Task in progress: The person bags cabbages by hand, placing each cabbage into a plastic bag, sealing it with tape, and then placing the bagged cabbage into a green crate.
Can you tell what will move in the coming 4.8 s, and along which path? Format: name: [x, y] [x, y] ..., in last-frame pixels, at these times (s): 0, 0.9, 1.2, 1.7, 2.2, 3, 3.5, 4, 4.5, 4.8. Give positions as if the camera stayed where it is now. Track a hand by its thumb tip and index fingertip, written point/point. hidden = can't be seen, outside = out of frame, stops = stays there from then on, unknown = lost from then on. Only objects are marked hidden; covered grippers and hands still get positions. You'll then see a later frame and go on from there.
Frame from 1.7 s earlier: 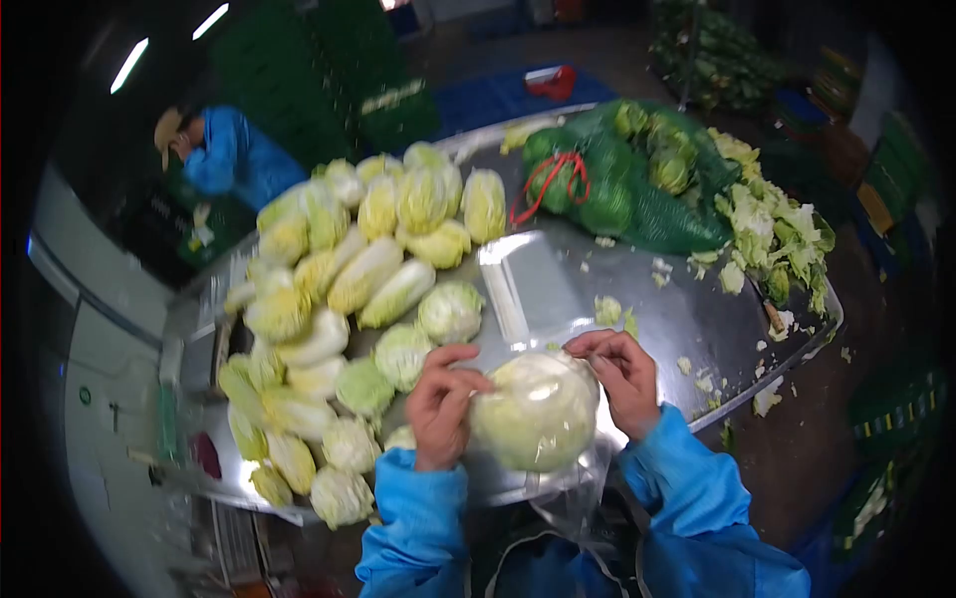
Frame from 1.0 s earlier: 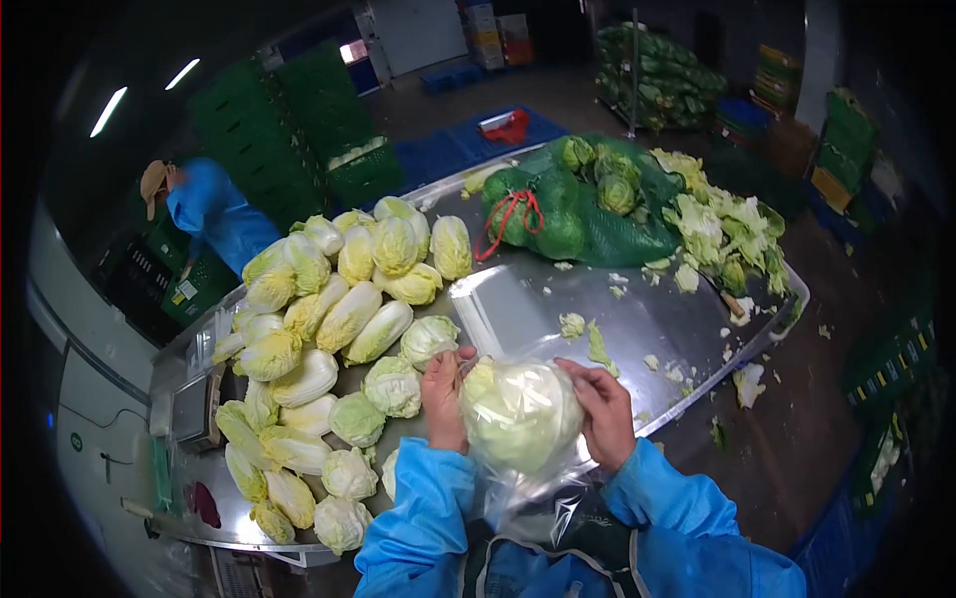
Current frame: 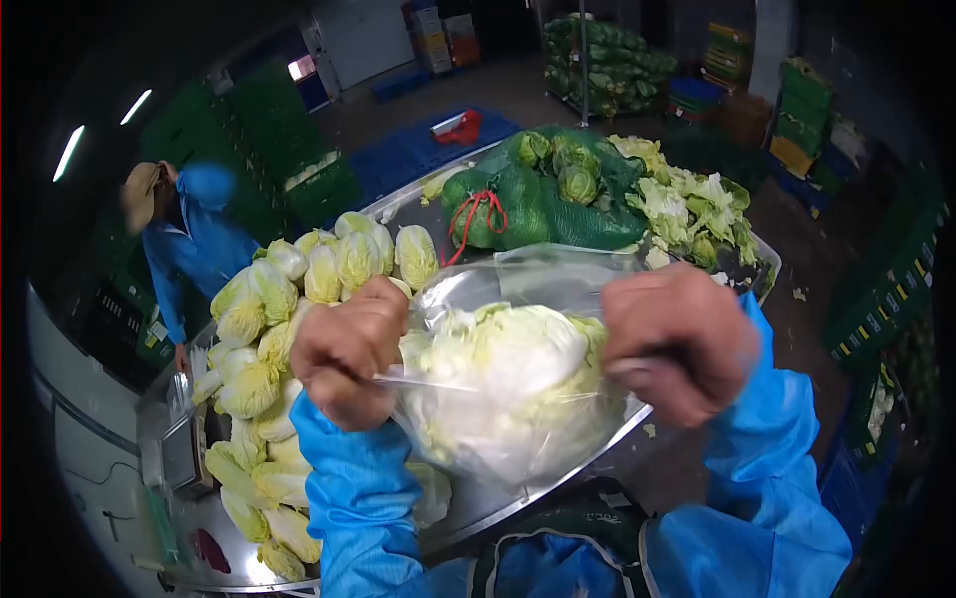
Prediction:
round pale green cabbage: [508, 386] [525, 379] [536, 373] [568, 412] [526, 437] stops
clear plastic bag: [511, 366] [487, 336] [500, 349] [562, 404] [535, 469] [538, 465] [539, 451] [548, 505] [535, 516] [490, 519]
white tape backing strip: [436, 384] hidden hidden hidden hidden [563, 512] [560, 503] [573, 554] [572, 549] [566, 557]
left hand: [338, 347]/[368, 335] [445, 369]/[431, 327] [489, 313]/[467, 317] [558, 392]/[539, 386] [504, 472]/[523, 476] [513, 486]/[521, 483] [491, 472]/[495, 476] [511, 553]/[513, 554] [511, 567]/[517, 568] [500, 566]/[506, 566]
right hand: [593, 365]/[595, 350] [538, 301]/[542, 280] [527, 317]/[533, 319] [578, 448]/[583, 442] [601, 494]/[607, 464] [581, 432]/[587, 429] [622, 449]/[625, 439] [631, 512]/[636, 517] [636, 500]/[646, 503] [501, 594]/[493, 586]

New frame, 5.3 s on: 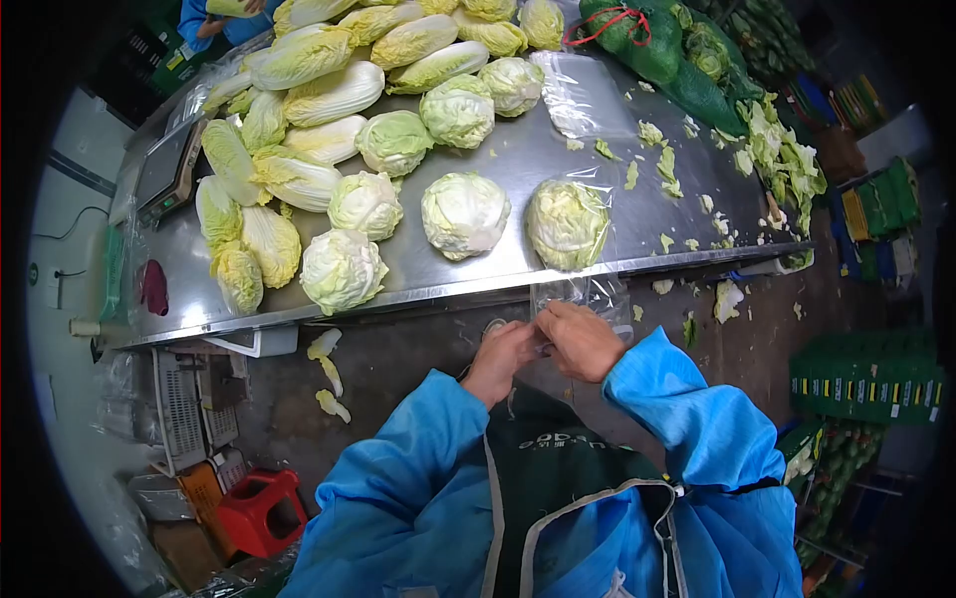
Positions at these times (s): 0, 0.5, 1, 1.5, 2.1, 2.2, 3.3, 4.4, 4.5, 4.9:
round pale green cabbage: [568, 224] [568, 224] [568, 224] [568, 224] [562, 237] [560, 231] [576, 232] [577, 188] stops
clear plastic bag: [575, 262] [573, 268] [570, 269] [575, 263] [600, 237] [603, 222] [645, 198] [626, 149] stops
left hand: [532, 325]/[536, 328] [528, 321]/[530, 326] [518, 332]/[517, 337] [511, 329]/[512, 333] [523, 199]/[523, 211] [527, 170]/[527, 180] [542, 156]/[552, 163] [547, 119]/[556, 132] [557, 128]/[558, 126] [584, 140]/[582, 143]
right hand: [552, 346]/[545, 331] [620, 437]/[624, 423] [667, 286]/[663, 306] [624, 219]/[624, 228] [658, 244]/[665, 255] [654, 228]/[662, 239] [717, 195]/[712, 190] [704, 173]/[696, 176] stops

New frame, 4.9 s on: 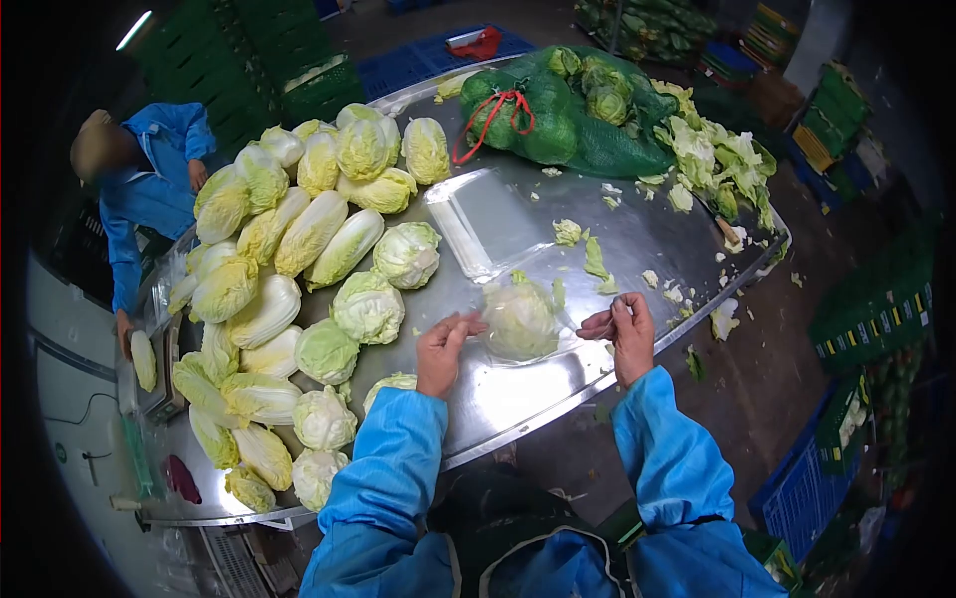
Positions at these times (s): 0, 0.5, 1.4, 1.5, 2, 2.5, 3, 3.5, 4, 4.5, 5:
round pale green cabbage: [518, 320] [509, 347] [506, 339] [511, 337] [530, 344] [785, 576] outside outside outside outside outside
clear plastic bag: [523, 321] [506, 349] [506, 334] [511, 331] [537, 345] [789, 582] outside outside outside outside outside
left hand: [471, 329]/[474, 326] [460, 369]/[465, 374] [525, 347]/[524, 321] [506, 329]/[501, 302] [507, 299]/[523, 299] [788, 570]/[812, 534] outside outside outside outside/[758, 597] outside/[765, 596]
right hand: [618, 300]/[611, 304] [556, 294]/[563, 295] [517, 316]/[509, 298] [522, 314]/[512, 298] [562, 324]/[557, 311] [785, 571]/[789, 547] outside outside outside outside outside

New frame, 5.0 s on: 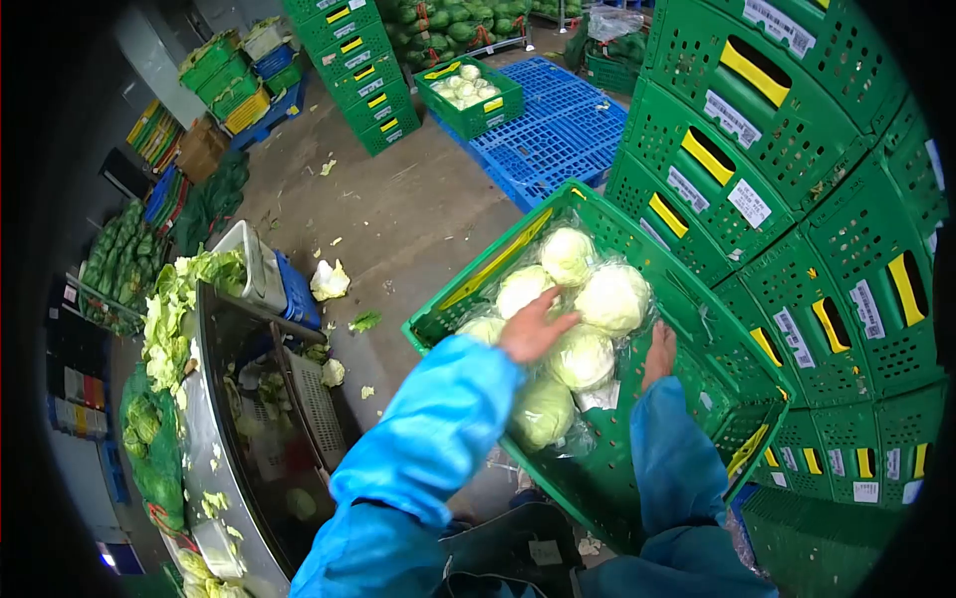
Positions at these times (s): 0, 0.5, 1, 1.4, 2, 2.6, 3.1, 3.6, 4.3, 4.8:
clear plastic bag: hidden hidden [187, 568] [206, 556] [177, 549] [157, 527] [168, 582] outside outside outside
left hand: [576, 318]/[555, 286] [303, 547]/[305, 540] [256, 590]/[256, 583] [242, 585]/[243, 582] [206, 559]/[196, 564] [234, 558]/[227, 561] [178, 570]/[180, 565] outside outside outside
right hand: [661, 322]/[659, 326] [492, 346]/[490, 333] [198, 534]/[204, 532] [215, 542]/[212, 534] [179, 528]/[183, 528] [146, 489]/[148, 490] [174, 567]/[176, 566] outside outside outside

